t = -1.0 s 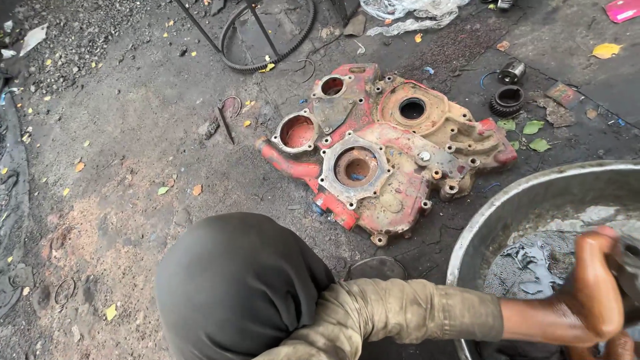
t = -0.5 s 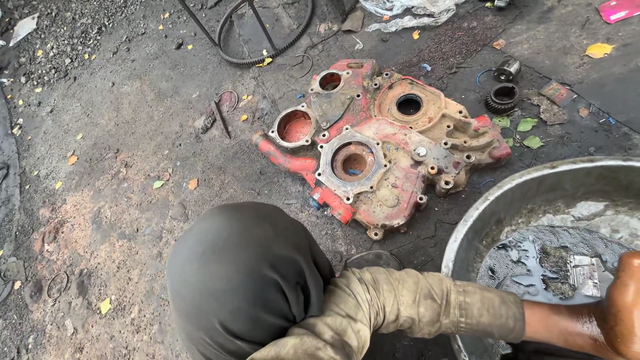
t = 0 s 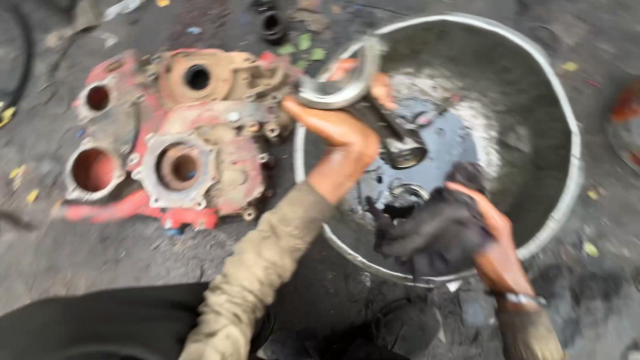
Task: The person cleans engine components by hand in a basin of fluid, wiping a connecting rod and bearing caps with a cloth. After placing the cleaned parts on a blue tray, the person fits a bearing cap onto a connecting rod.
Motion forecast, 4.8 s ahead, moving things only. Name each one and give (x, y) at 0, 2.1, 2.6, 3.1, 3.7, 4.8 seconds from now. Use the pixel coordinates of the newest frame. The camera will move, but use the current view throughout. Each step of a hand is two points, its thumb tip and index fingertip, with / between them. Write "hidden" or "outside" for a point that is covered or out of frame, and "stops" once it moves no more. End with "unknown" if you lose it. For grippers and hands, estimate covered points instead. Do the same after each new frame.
dark cloth rag: (435, 232) (465, 220) (494, 211) (495, 162) (474, 179) (518, 127)
steel connecting rod: (372, 112) outside outside outside hidden hidden
curved metal bearing cap: hidden hidden (437, 206) (432, 194) (385, 180) (463, 137)
left hand: (292, 85)/(358, 63) (392, 167)/(411, 148) (427, 210)/(431, 189) (413, 198)/(422, 189) (373, 192)/(374, 186) (472, 116)/(479, 119)
right hand: (456, 223)/(450, 189) outside (459, 230)/(470, 194) (470, 196)/(485, 155) (448, 219)/(454, 193) (506, 99)/(525, 86)

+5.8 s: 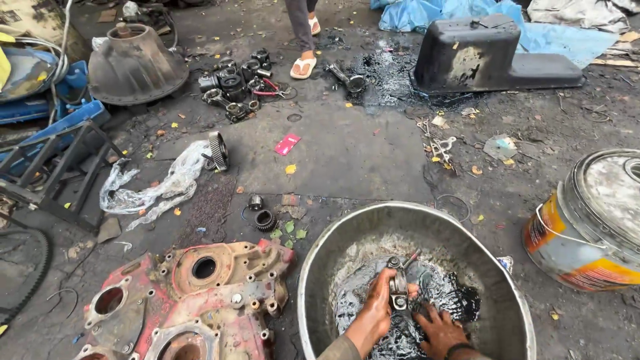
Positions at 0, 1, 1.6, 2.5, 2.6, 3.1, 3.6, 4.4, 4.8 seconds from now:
dark cloth rag: (440, 305) (449, 295) (421, 336) (439, 335) (408, 333) (393, 309) (426, 332) (401, 332) (444, 331)
curved metal bearing cap: (398, 284) (403, 313) (398, 318) (382, 306) (383, 307) (376, 303) (378, 303) (400, 296) (379, 303)
left hand: (391, 265)/(402, 274) (395, 300)/(402, 301) (388, 298)/(396, 304) (373, 279)/(387, 300) (372, 278)/(384, 305) (376, 282)/(392, 295) (390, 284)/(384, 287) (414, 302)/(403, 306) (374, 271)/(382, 288)
right hand: (426, 343)/(418, 311) (458, 276)/(461, 276) (419, 336)/(422, 316) outside/(415, 331) outside/(403, 335) (390, 341)/(382, 318) outside/(409, 340) (403, 346)/(400, 332) outside/(419, 341)

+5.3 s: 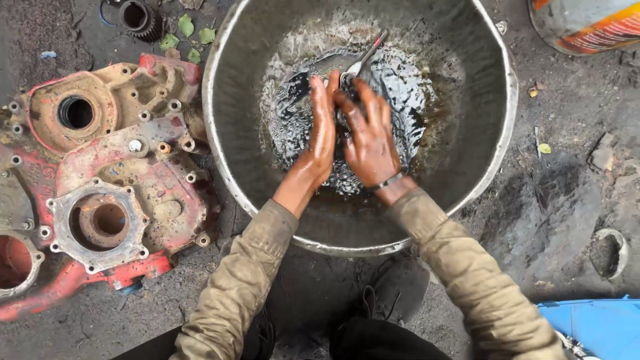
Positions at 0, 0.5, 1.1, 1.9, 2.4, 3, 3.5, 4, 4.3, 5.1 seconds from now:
dark cloth rag: (350, 105) (377, 109) (339, 111) (336, 103) (357, 86) (315, 119) (333, 124) (332, 137) (323, 144) (314, 143)
curved metal bearing cap: (337, 105) (321, 111) (322, 102) (323, 94) (313, 114) (315, 101) (326, 104) (328, 114) (318, 110) (317, 110)
left hand: (313, 93)/(334, 77) (317, 88)/(321, 93) (333, 87)/(327, 105) (324, 66)/(339, 75) (294, 77)/(323, 85) (303, 83)/(324, 89) (309, 83)/(331, 92) (317, 92)/(336, 97) (313, 85)/(328, 95) (312, 80)/(332, 95)
right hand: (352, 134)/(339, 97) (367, 114)/(369, 94) (324, 123)/(324, 95) (328, 100)/(337, 91) (349, 83)/(366, 72) (338, 140)/(327, 124) (327, 127)/(317, 96) (339, 126)/(333, 87) (330, 145)/(315, 123) (322, 147)/(311, 131)

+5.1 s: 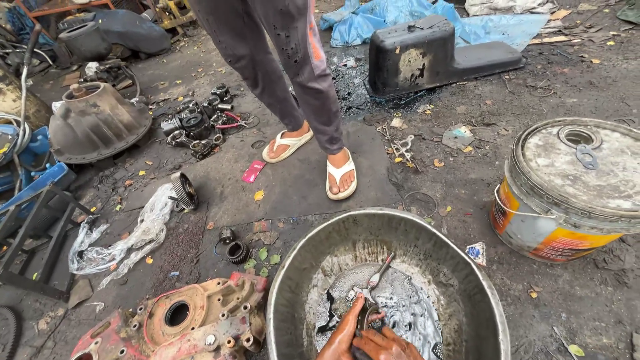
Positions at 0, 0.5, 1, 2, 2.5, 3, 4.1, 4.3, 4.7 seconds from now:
dark cloth rag: (362, 350) (374, 332) (371, 312) (377, 318) (383, 323) (396, 297) (408, 320) (400, 303) (403, 307)
curved metal bearing cap: (364, 318) (368, 317) hidden hidden hidden (376, 325) (382, 341) (384, 330) (384, 336)
left hand: (359, 294)/(375, 306) (362, 294)/(382, 308) (357, 302)/(380, 307) (360, 303)/(379, 299) (363, 300)/(382, 305) (361, 296)/(375, 294) (377, 310)/(385, 313) (381, 315)/(389, 310) (369, 307)/(380, 300)
right hand: (370, 355)/(359, 338) (377, 346)/(369, 325) (365, 330)/(367, 309) (373, 332)/(372, 307) (376, 344)/(370, 324) (404, 289)/(406, 270) (405, 297)/(402, 286) (380, 294)/(393, 275) (392, 302)/(404, 292)

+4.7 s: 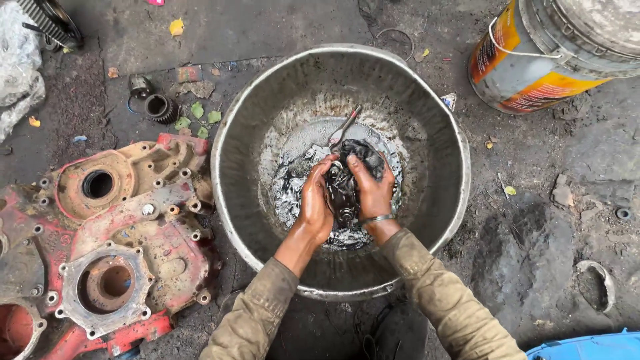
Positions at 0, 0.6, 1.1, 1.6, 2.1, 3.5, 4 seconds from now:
dark cloth rag: (362, 162) (360, 157) (343, 165) (331, 158) (342, 153) (360, 176) (333, 192)
curved metal bearing cap: (340, 192) (341, 186) (338, 185) (337, 185) (335, 184) (307, 160) (323, 172)
left hand: (324, 165)/(337, 156) (326, 163)/(341, 170) (323, 160)/(345, 164) (331, 156)/(348, 152) (314, 149)/(343, 148) (282, 130)/(311, 134) (299, 144)/(327, 140)
right hand: (351, 158)/(364, 146) (351, 161)/(354, 158) (344, 154)/(334, 136) (326, 180)/(327, 170) (319, 142)/(338, 154) (344, 156)/(363, 151) (343, 198)/(323, 178)

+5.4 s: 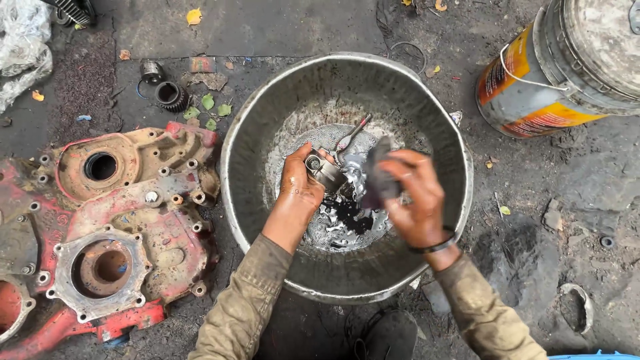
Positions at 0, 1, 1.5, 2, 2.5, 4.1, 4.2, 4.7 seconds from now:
dark cloth rag: (380, 175) (402, 199) (355, 192) (352, 187) (349, 215) (441, 240) stops
curved metal bearing cap: (326, 173) (351, 194) (339, 159) (341, 165) (334, 187) outside outside (502, 300)
left hand: (307, 141)/(312, 145) (345, 157)/(351, 171) (352, 146)/(355, 140) (357, 159)/(356, 144) (356, 171)/(355, 163) (299, 182)/(294, 170) (360, 209)/(351, 204) (513, 290)/(501, 282)
right hand: (380, 195)/(375, 173) (407, 202)/(414, 172) (336, 212)/(354, 176) (356, 185)/(351, 170) (358, 232)/(346, 203) outside outside (485, 320)/(516, 315)

